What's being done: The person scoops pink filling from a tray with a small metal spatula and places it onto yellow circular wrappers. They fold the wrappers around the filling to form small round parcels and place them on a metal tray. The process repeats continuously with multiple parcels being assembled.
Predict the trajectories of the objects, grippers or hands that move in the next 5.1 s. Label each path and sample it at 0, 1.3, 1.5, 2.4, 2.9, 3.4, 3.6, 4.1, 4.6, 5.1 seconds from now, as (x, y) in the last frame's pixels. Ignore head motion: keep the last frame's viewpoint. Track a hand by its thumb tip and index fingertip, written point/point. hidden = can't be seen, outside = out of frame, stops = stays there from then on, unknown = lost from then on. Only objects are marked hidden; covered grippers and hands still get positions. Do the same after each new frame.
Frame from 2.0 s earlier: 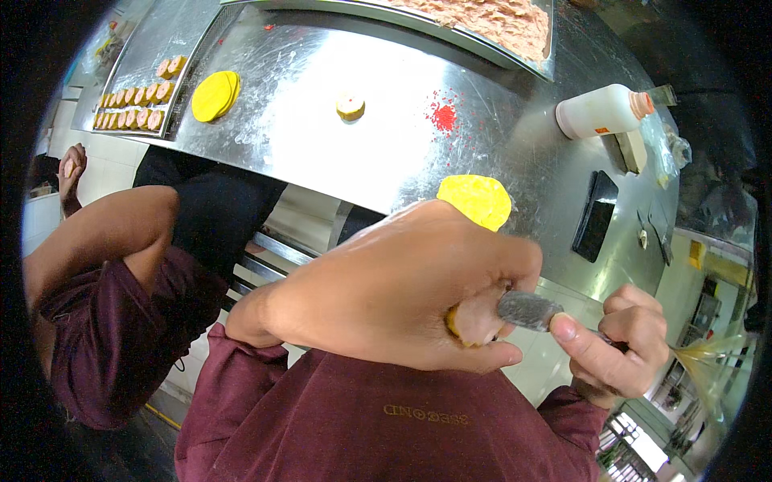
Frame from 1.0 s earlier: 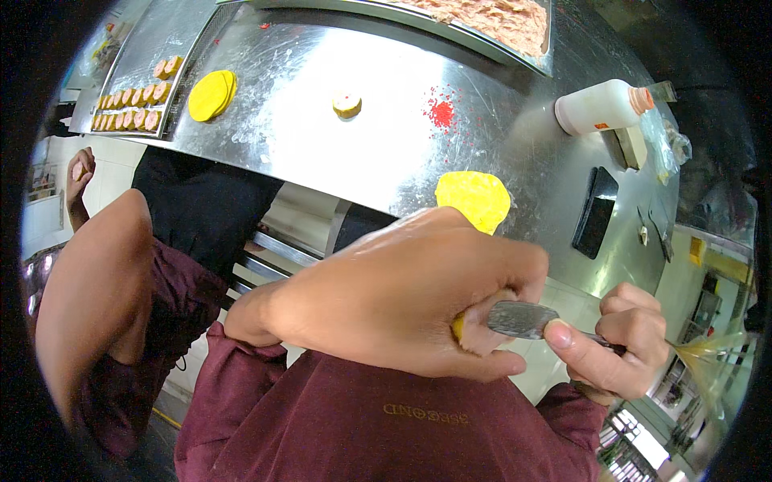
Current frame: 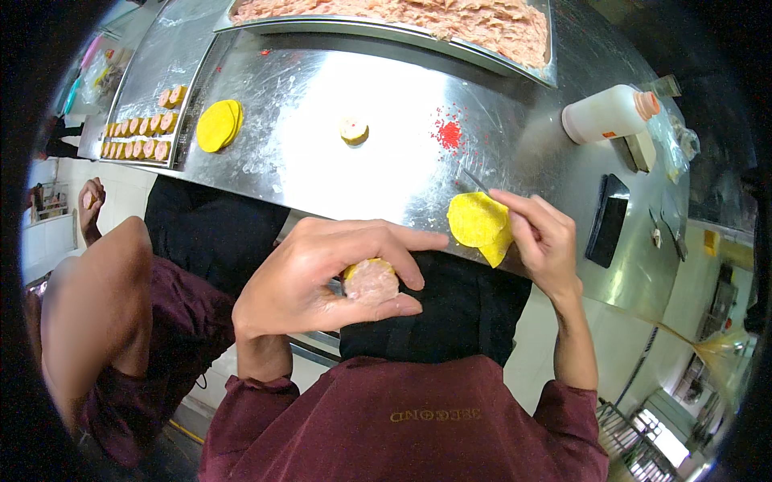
small metal spatula: (480, 186) (518, 288) (522, 288) (527, 284) (519, 280) (521, 274) (525, 278) (544, 229) (537, 57) (518, 38)
yellow dumpling with pink filling: (370, 281) (410, 194) (403, 191) (401, 189) (313, 129) (327, 131) stops
yellow dumpling wrapper: (478, 219) (478, 219) (478, 219) (478, 219) (478, 219) (478, 219) (483, 215) (464, 175) (391, 172) (367, 161)
left hand: (413, 309)/(407, 278) (414, 218)/(420, 183) (415, 209)/(409, 179) (408, 205)/(414, 178) (321, 139)/(326, 101) (429, 193)/(435, 153) (468, 240)/(479, 214) (459, 168)/(456, 152) (377, 153)/(396, 124) (340, 148)/(370, 117)
right hand: (512, 219)/(496, 192) (533, 316)/(537, 294) (537, 312)/(540, 295) (544, 304)/(543, 292) (537, 302)/(537, 288) (536, 298)/(537, 282) (540, 301)/(542, 286) (556, 260)/(557, 238) (553, 57)/(553, 55) (528, 35)/(528, 38)

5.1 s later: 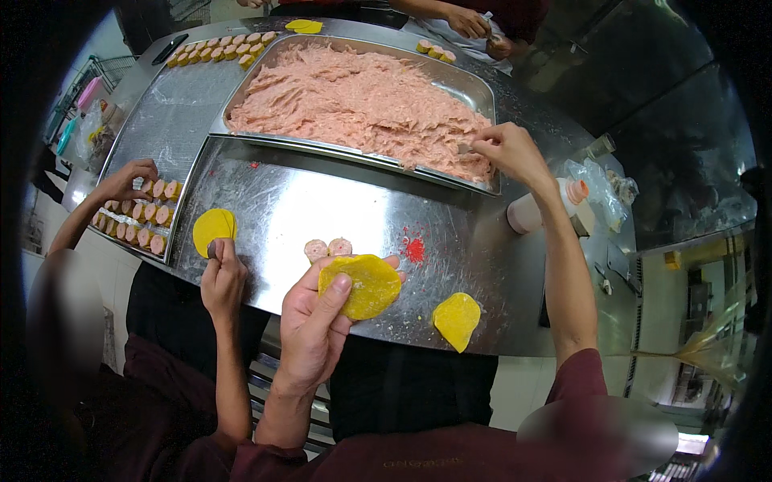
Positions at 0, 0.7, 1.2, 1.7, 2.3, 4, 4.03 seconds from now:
small metal spatula: (468, 148) (465, 143) (444, 145) (448, 150) (434, 258) (501, 357) (509, 357)
yellow dumpling wrapper: (361, 287) (357, 283) (362, 275) (366, 270) (392, 259) (439, 364) (438, 362)
left hand: (341, 278)/(358, 248) (338, 274)/(356, 248) (346, 267)/(363, 239) (348, 260)/(369, 234) (379, 237)/(399, 209) (477, 388)/(456, 364) (477, 387)/(457, 361)
right hand: (476, 145)/(476, 145) (469, 141)/(468, 143) (448, 141)/(446, 143) (461, 151)/(452, 156) (485, 283)/(448, 259) (525, 387)/(509, 359) (530, 385)/(516, 357)

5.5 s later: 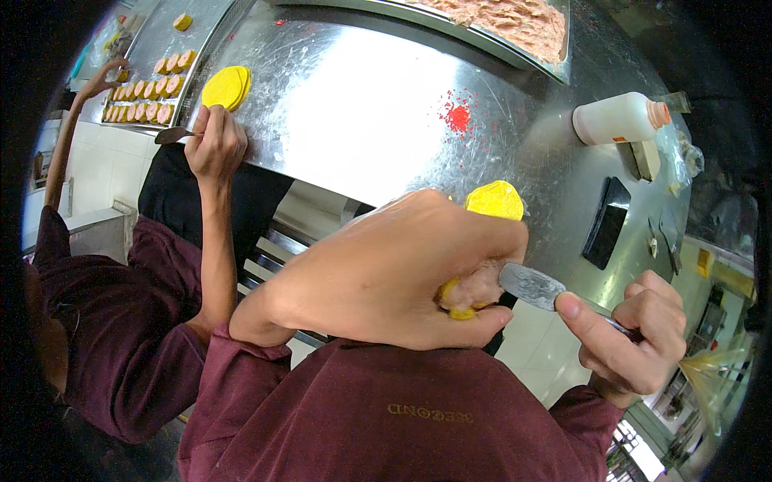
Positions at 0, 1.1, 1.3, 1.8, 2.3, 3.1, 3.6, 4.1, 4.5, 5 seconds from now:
small metal spatula: (552, 295) (552, 315) (546, 303) (550, 302) (552, 308) (544, 320) (540, 319) (544, 317) (569, 311) (547, 319)
yellow dumpling wrapper: (470, 292) (485, 309) (486, 314) (486, 314) (480, 317) (495, 334) (492, 334) (495, 335) (483, 312) (497, 332)
left hand: (500, 323)/(470, 293) (523, 340)/(491, 311) (524, 336)/(497, 306) (521, 338)/(492, 309) (517, 343)/(495, 312) (533, 358)/(508, 322) (528, 357)/(501, 322) (528, 356)/(502, 320) (529, 349)/(508, 305) (524, 356)/(498, 319)
right hand: (570, 339)/(560, 304) (548, 331)/(554, 327) (545, 324)/(547, 321) (548, 323)/(550, 323) (545, 326)/(550, 324) (546, 336)/(548, 335) (544, 338)/(547, 335) (547, 334)/(549, 331) (560, 327)/(567, 324) (549, 340)/(553, 335)

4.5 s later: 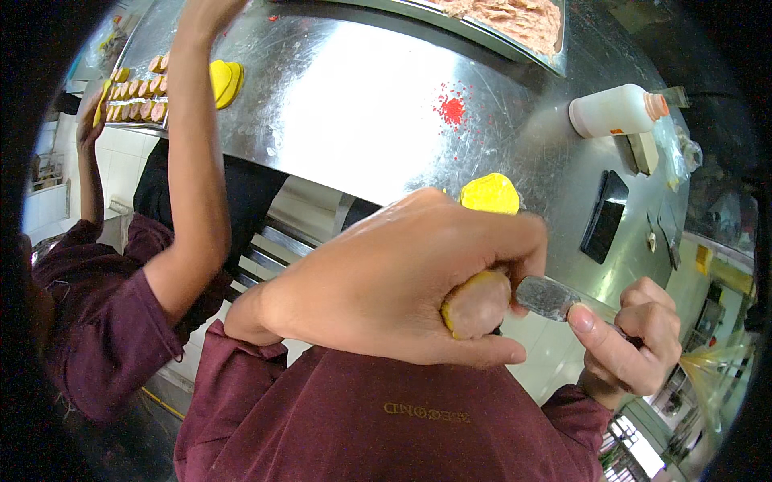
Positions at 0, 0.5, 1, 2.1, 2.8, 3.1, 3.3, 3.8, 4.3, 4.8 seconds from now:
small metal spatula: (567, 305) (544, 313) (546, 316) (554, 313) (523, 227) (478, 174) (477, 174) (490, 258) (496, 263) (508, 237)
yellow dumpling wrapper: (476, 305) (491, 327) (492, 332) (482, 326) (408, 271) (346, 239) (341, 234) (449, 241) (345, 114) (337, 114)
left hand: (525, 343)/(502, 298) (521, 351)/(493, 312) (527, 354)/(503, 320) (514, 356)/(487, 317) (461, 300)/(422, 273) (398, 263)/(414, 193) (387, 261)/(394, 218) (467, 269)/(457, 240) (355, 134)/(352, 107) (345, 137)/(341, 90)
right hand: (558, 321)/(565, 318) (547, 335)/(550, 329) (549, 335)/(550, 336) (545, 332)/(549, 331) (545, 265)/(532, 231) (505, 215)/(490, 179) (506, 208)/(490, 178) (535, 303)/(511, 262) (520, 300)/(514, 269) (524, 270)/(525, 247)

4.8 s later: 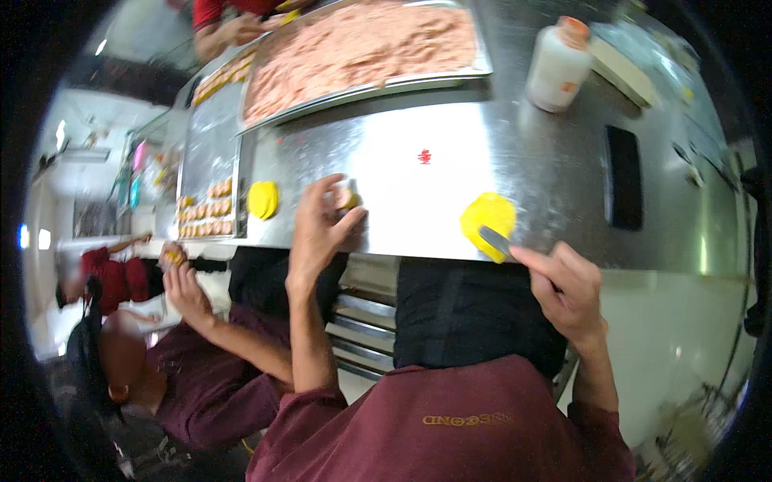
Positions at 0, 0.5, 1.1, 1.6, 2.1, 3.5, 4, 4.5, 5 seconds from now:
small metal spatula: (503, 245) (534, 183) (533, 181) (535, 180) (539, 180) (500, 140) (413, 35) (404, 37) (395, 42)
yellow dumpling wrapper: (489, 224) (489, 224) (489, 224) (489, 224) (489, 224) (458, 211) (363, 209) (341, 208) (327, 198)
left hand: (359, 212)/(342, 179) (233, 272)/(182, 244) (330, 363)/(249, 345) (348, 394)/(282, 394) (351, 371)/(295, 374) (457, 204)/(443, 195) (345, 196)/(351, 195) (318, 204)/(342, 180) (302, 202)/(330, 178)
right hand: (536, 270)/(518, 248) (540, 226)/(549, 197) (535, 226)/(546, 195) (535, 227)/(546, 195) (541, 225)/(551, 194) (535, 168)/(520, 149) (420, 30)/(424, 26) (412, 29)/(415, 36) (398, 38)/(399, 41)

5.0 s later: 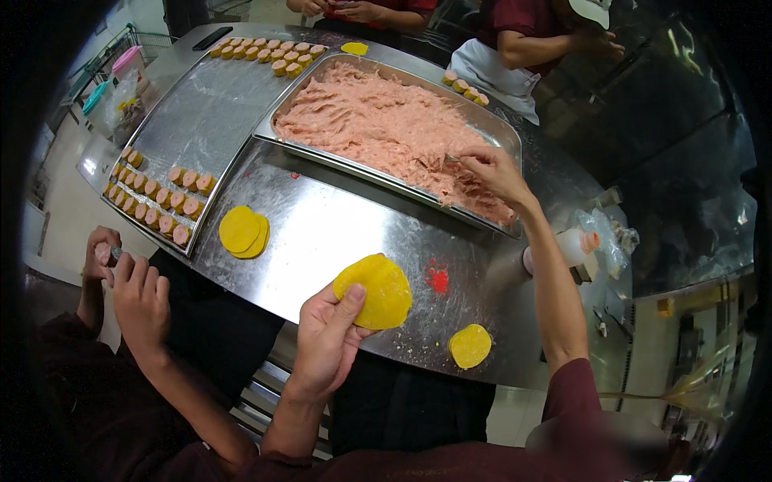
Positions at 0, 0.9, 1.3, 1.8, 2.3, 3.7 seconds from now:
small metal spatula: (454, 159) (451, 291) (469, 226) (464, 185) (483, 217) (503, 410)
yellow dumpling wrapper: (373, 292) (414, 290) (388, 284) (377, 294) (386, 283) (467, 410)
left hand: (354, 287)/(378, 271) (411, 272)/(425, 245) (382, 268)/(389, 240) (369, 280)/(381, 259) (366, 267)/(394, 246) (486, 427)/(477, 404)
right hand: (462, 160)/(455, 160) (494, 311)/(467, 291) (501, 251)/(484, 230) (474, 183)/(467, 184) (497, 218)/(481, 213) (529, 428)/(506, 407)

